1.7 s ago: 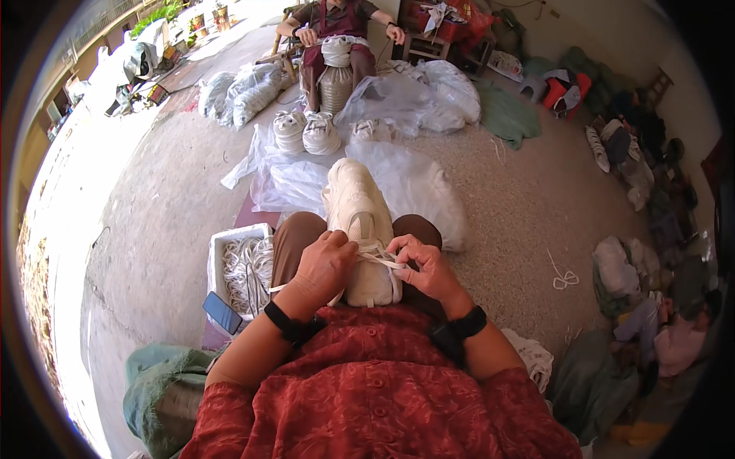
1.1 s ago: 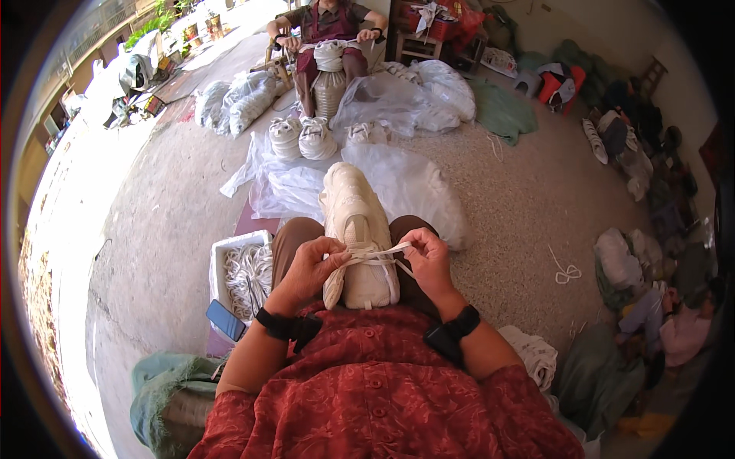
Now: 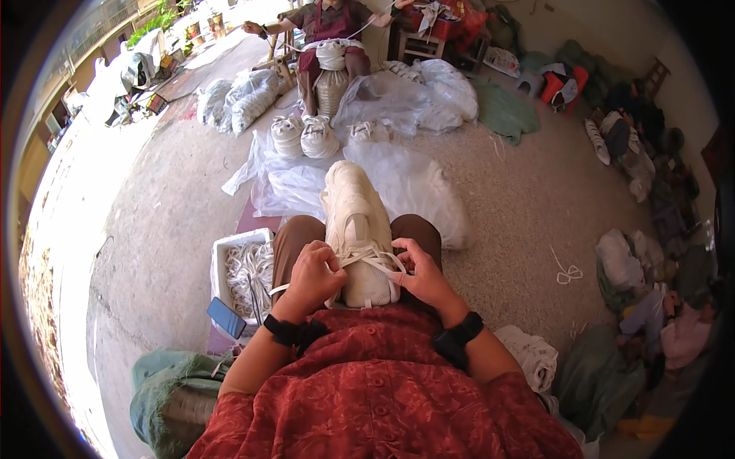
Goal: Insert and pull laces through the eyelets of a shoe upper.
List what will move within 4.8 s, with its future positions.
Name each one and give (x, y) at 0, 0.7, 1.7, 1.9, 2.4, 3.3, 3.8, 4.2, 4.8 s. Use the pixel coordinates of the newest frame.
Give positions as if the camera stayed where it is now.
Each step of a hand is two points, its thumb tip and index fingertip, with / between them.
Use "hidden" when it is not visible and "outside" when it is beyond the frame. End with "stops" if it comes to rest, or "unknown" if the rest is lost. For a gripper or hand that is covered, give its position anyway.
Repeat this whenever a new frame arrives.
left hand: (338, 272)/(333, 268) (338, 269)/(328, 242) (292, 274)/(289, 268) (346, 269)/(342, 259) (241, 286)/(240, 282) (215, 300)/(218, 310) (325, 280)/(322, 288) (321, 265)/(316, 272) (321, 261)/(320, 268)
right hand: (389, 273)/(392, 249) (395, 260)/(393, 259) (448, 277)/(447, 264) (396, 268)/(387, 259) (489, 257)/(490, 256) (500, 278)/(502, 283) (387, 253)/(393, 256) (384, 253)/(391, 255) (380, 257)/(386, 255)

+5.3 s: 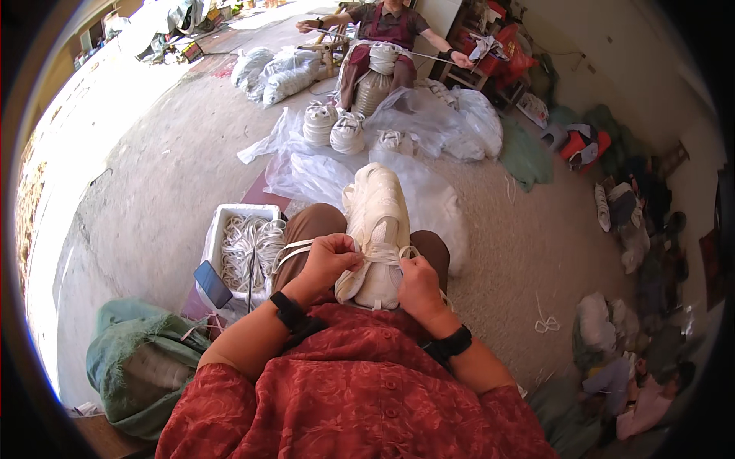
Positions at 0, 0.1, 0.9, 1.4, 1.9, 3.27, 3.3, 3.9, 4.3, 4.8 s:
white shoelace: (380, 256) (382, 257) (363, 255) (390, 262) (405, 257) (381, 263) stops
left hand: (363, 255)/(359, 254) (364, 255)/(360, 254) (358, 265)/(354, 260) (375, 262)/(377, 261) (392, 273)/(388, 271) (360, 248)/(360, 253) (359, 247)/(361, 251) (348, 264)/(342, 265) (261, 241)/(258, 246) (354, 273)/(356, 260)
right hand: (403, 274)/(402, 269) (404, 270)/(404, 265) (374, 270)/(376, 269) (431, 312)/(437, 318) (422, 297)/(419, 308) (409, 268)/(407, 273) (408, 269)/(406, 274) (424, 271)/(428, 267) (502, 305)/(507, 299) (408, 289)/(403, 279)

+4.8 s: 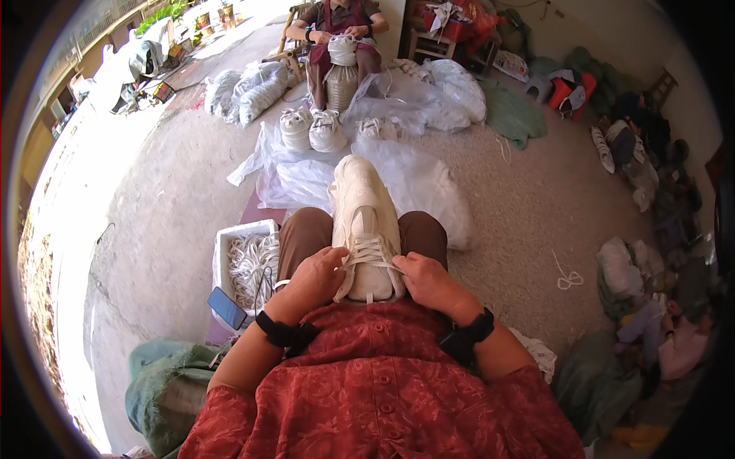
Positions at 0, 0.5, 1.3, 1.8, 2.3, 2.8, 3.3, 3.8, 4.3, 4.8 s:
left hand: (346, 270)/(346, 257) (344, 262)/(348, 256) (253, 282)/(254, 281) (181, 325)/(180, 327) (189, 319)/(185, 324) (342, 278)/(342, 281) (334, 250)/(336, 257) (335, 256)/(337, 261) (347, 259)/(348, 263) (355, 257)/(351, 262)
right hand: (405, 276)/(398, 266) (379, 264)/(384, 262) (445, 272)/(448, 280) (549, 309)/(550, 311) (554, 345)/(557, 343) (404, 290)/(408, 292) (394, 251)/(391, 252) (384, 254)/(393, 255) (393, 270)/(394, 264) (372, 270)/(373, 270)

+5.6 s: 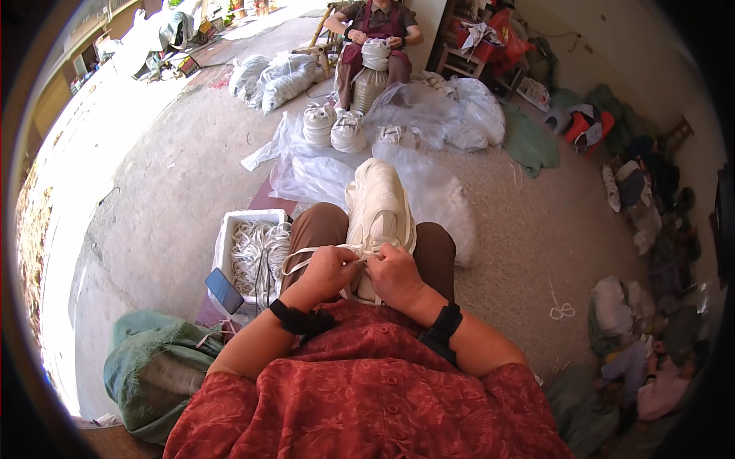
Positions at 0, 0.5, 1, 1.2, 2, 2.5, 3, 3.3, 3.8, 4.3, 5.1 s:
white shoelace: (366, 251) (385, 253) (378, 252) (384, 252) (388, 251) (388, 252) (393, 252) (404, 256) (376, 259) (371, 255) (373, 254)
left hand: (356, 265)/(354, 267) (390, 284)/(393, 270) (365, 276)/(361, 277) (366, 272)/(365, 273) (378, 270)/(375, 270) (373, 271)/(371, 271) (382, 277)/(384, 270) (396, 256)/(397, 256) (378, 328)/(381, 327) (384, 322)/(384, 322) (363, 277)/(362, 273)
right hand: (374, 267)/(376, 267) (410, 290)/(414, 292) (394, 277)/(393, 272) (386, 302)/(390, 301) (415, 272)/(410, 271) (419, 270)/(416, 268) (419, 268)/(417, 267) (415, 267)/(413, 265) (395, 274)/(394, 274) (386, 272)/(387, 272) (381, 267)/(384, 267)

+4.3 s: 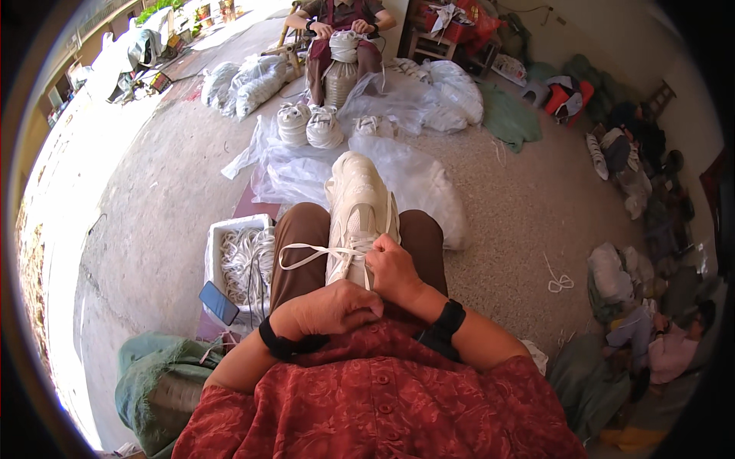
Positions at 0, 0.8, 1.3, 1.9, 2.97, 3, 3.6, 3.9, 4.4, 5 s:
left hand: (375, 318)/(375, 318) (350, 274)/(349, 269) (348, 270)/(349, 262) (346, 274)/(344, 270) (347, 242)/(349, 250) (344, 242)/(346, 250) (303, 265)/(296, 239) (349, 258)/(342, 253) (335, 239)/(337, 250) (314, 239)/(314, 249)
right hand: (373, 266)/(373, 266) (367, 261)/(370, 262) (367, 265)/(369, 263) (368, 268)/(369, 264) (376, 266)/(373, 266) (379, 263)/(377, 266) (431, 255)/(433, 248) (394, 244)/(394, 243) (411, 235)/(416, 233) (413, 270)/(410, 276)

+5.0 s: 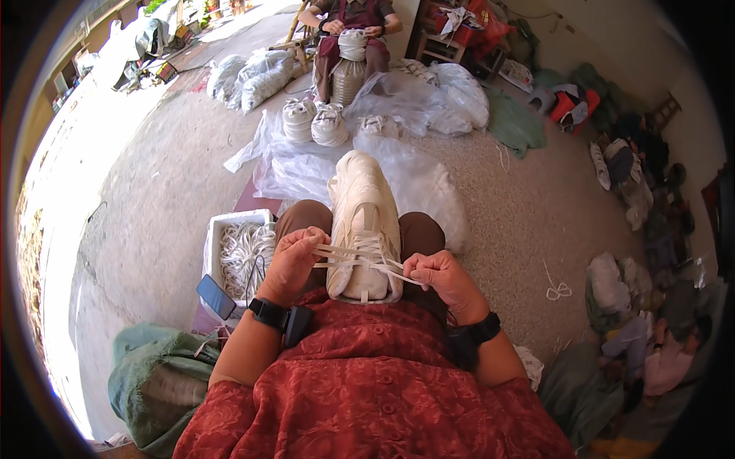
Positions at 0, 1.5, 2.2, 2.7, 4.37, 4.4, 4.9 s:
left hand: (316, 237)/(316, 247) (356, 272)/(351, 256) (346, 265)/(349, 254) (329, 267)/(328, 268) (310, 251)/(308, 249) (306, 246)/(304, 244) (312, 259)/(307, 264)
right hand: (414, 273)/(411, 278) (383, 278)/(387, 259) (392, 269)/(393, 266) (418, 276)/(418, 276) (389, 260)/(398, 262) (389, 261)/(398, 263) (378, 266)/(385, 266)

